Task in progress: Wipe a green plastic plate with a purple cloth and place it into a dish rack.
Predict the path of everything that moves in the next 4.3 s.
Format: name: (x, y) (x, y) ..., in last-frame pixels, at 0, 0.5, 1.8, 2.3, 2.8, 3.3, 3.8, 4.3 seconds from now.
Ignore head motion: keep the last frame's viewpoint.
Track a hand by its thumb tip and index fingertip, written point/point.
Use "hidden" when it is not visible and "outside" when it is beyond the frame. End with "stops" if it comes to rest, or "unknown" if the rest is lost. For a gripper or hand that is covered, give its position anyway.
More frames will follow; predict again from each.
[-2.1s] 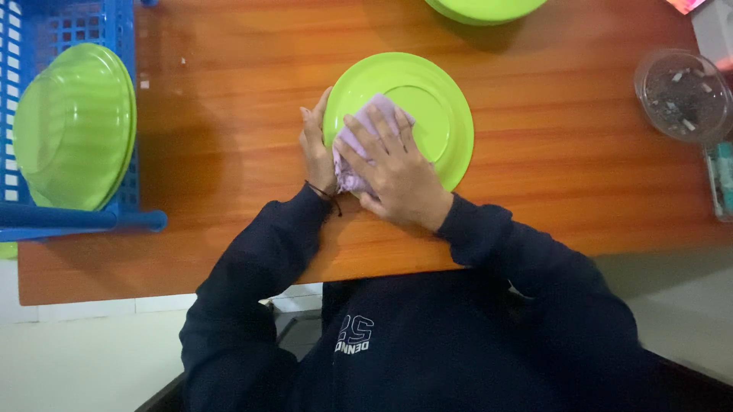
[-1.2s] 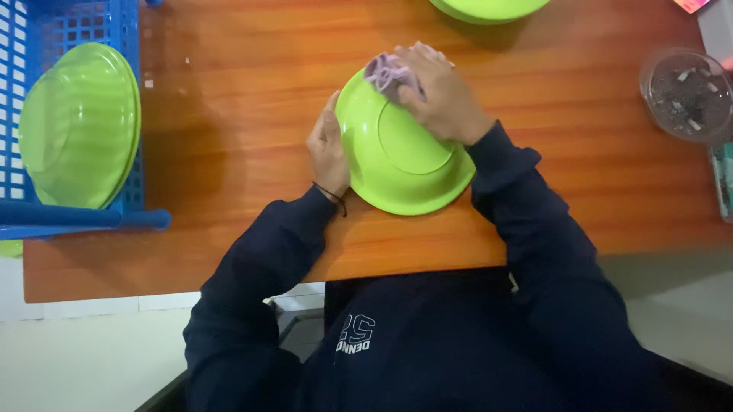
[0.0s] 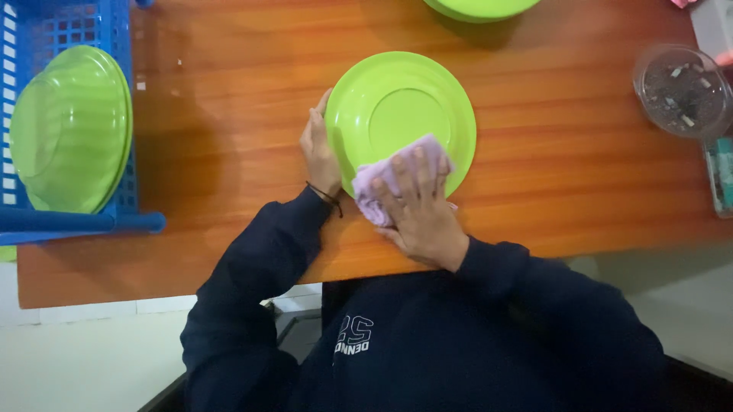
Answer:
purple cloth: (396, 179) (367, 140) (432, 118) (407, 169) (371, 142) (383, 93) (430, 109) (424, 162)
left hand: (312, 113)/(333, 90) (297, 117)/(333, 88) (314, 113)/(335, 92) stops
right hand: (372, 231)/(370, 179) (349, 189)/(329, 143) (431, 145)/(432, 101) (393, 213)/(385, 171) (352, 189)/(335, 146) (374, 128)/(362, 86) (426, 138)/(426, 90) (405, 203)/(408, 153)

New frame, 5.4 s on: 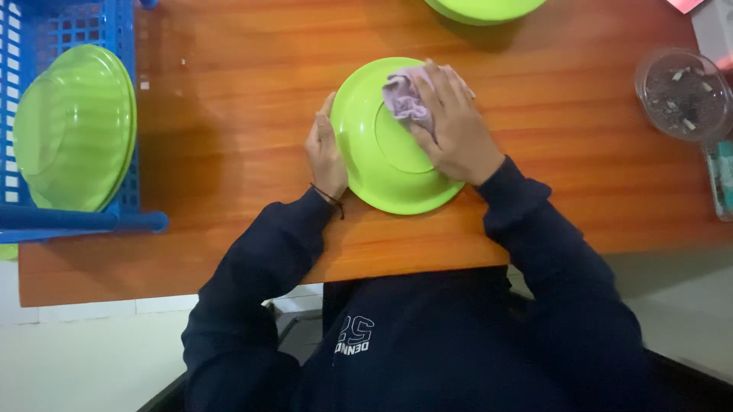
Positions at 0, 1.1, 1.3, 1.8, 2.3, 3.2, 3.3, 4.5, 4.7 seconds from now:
purple cloth: (417, 95) (382, 140) (383, 113) (432, 122) (400, 181) (433, 102) (440, 116) (378, 119) (386, 98)
right hand: (411, 125)/(415, 74) (362, 187)/(347, 141) (375, 158)/(359, 110) (423, 162)/(422, 111) (388, 231)/(376, 180) (429, 132)/(433, 81) (437, 146)/(443, 95) (367, 167)/(352, 118) (377, 134)/(369, 92)

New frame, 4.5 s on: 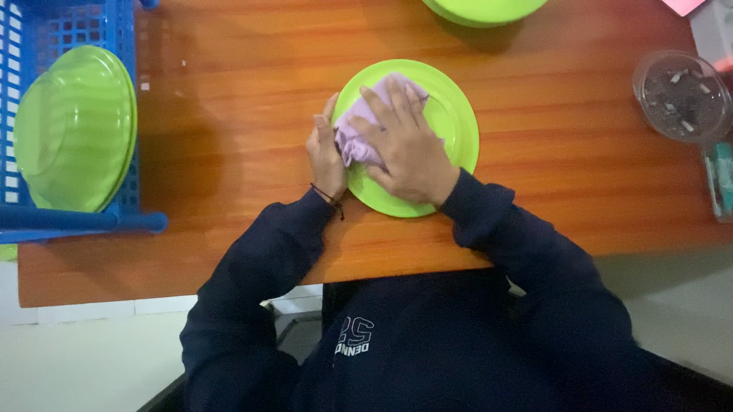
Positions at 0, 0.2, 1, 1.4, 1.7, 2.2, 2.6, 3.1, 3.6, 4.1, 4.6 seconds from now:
purple cloth: (376, 119) (384, 98) (449, 142) (415, 179) (381, 151) (383, 95) (424, 94) (451, 141) (399, 178) (361, 121) (380, 70)
left hand: (323, 118)/(344, 94) (320, 118)/(339, 96) (314, 117)/(335, 95) (317, 118)/(339, 95) (312, 118)/(341, 92) (318, 118)/(339, 96) (318, 118)/(337, 97) (314, 117)/(336, 97) (314, 117)/(339, 95) (297, 116)/(326, 89) (315, 116)/(328, 96)
right hand: (365, 166)/(350, 118) (374, 134)/(367, 92) (436, 173)/(448, 123) (394, 219)/(388, 174) (360, 195)/(341, 150) (371, 124)/(362, 88) (416, 113)/(412, 74) (437, 169)/(448, 120) (384, 220)/(366, 179) (351, 174)/(329, 132) (367, 88)/(370, 48)

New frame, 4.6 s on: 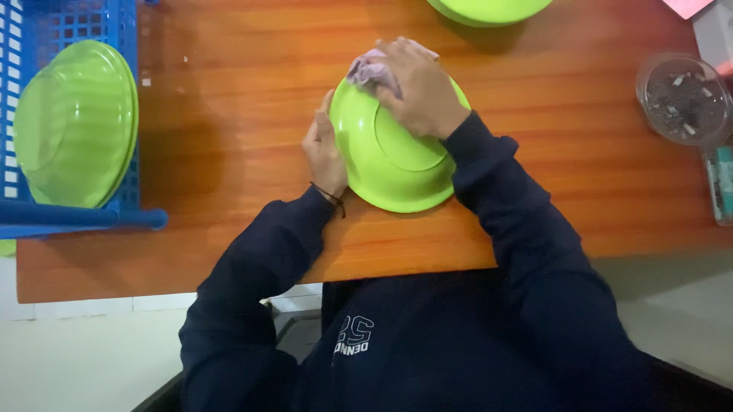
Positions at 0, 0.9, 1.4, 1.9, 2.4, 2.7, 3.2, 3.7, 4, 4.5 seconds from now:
green plastic plate: (402, 133) (402, 132) (402, 128) (401, 123) (402, 129) (402, 130) (402, 129) (410, 123) (423, 132) (407, 170)
purple cloth: (385, 69) (460, 132) (411, 183) (371, 142) (364, 101) (388, 75) (439, 75) (500, 80) (544, 91) (487, 206)
left hand: (319, 114)/(332, 94) (314, 115)/(329, 92) (308, 114)/(328, 92) (303, 113)/(336, 87) (320, 112)/(332, 95) (333, 116)/(331, 94) (334, 118)/(330, 95) (331, 133)/(335, 97) (310, 160)/(332, 115) (328, 113)/(327, 82)
right hand: (372, 86)/(375, 47) (447, 164)/(459, 114) (393, 223)/(386, 181) (358, 188)/(332, 138) (354, 144)/(335, 97) (376, 96)/(367, 61) (436, 90)/(437, 52) (488, 95)/(487, 79) (496, 108)/(491, 79) (500, 208)/(472, 200)

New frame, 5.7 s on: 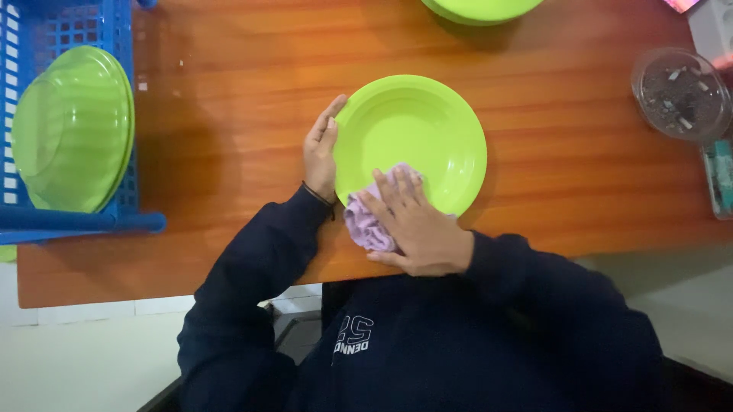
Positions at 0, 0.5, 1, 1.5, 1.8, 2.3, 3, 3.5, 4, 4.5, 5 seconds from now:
purple cloth: (380, 208) (346, 177) (349, 124) (367, 86) (405, 83) (453, 121) (400, 204) (353, 169) (352, 117) (395, 88) (443, 116)
left hand: (332, 120)/(339, 99) (321, 118)/(339, 96) (312, 109)/(344, 95) (322, 114)/(343, 97) (347, 121)/(342, 99) (343, 123)/(340, 100) (338, 124)/(336, 103) (330, 121)/(337, 99) (318, 115)/(340, 97) (343, 123)/(339, 103) (344, 125)/(339, 103)
right hand: (369, 260)/(361, 193) (337, 220)/(328, 158) (330, 168)/(326, 107) (347, 109)/(350, 55) (383, 106)/(396, 50) (430, 155)/(432, 112) (374, 242)/(383, 191) (334, 207)/(327, 150) (331, 157)/(321, 107) (368, 117)/(367, 66) (410, 144)/(422, 91)

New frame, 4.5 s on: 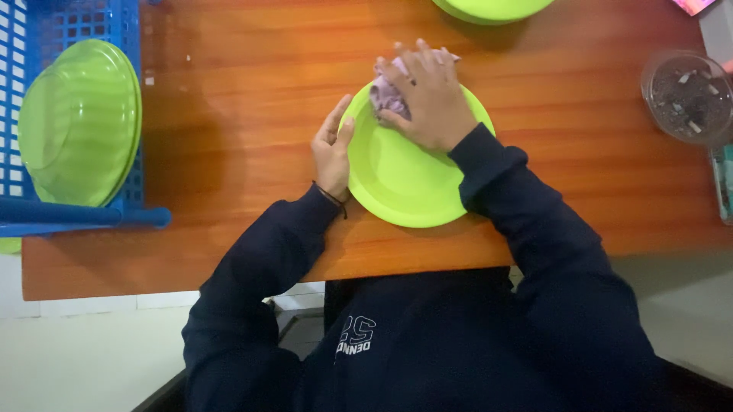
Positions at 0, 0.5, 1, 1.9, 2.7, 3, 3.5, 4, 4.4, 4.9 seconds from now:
purple cloth: (404, 85) (453, 113) (420, 180) (388, 118) (424, 169) (397, 183) (375, 139) (423, 122) (418, 177) (387, 211)
right hand: (377, 114)/(377, 62) (419, 142)/(432, 88) (385, 220)/(399, 163) (366, 159)/(361, 107) (403, 203)/(405, 158) (375, 227)/(377, 174) (358, 178)/(350, 128) (403, 160)/(400, 113) (397, 212)/(398, 166) (388, 243)/(369, 202)

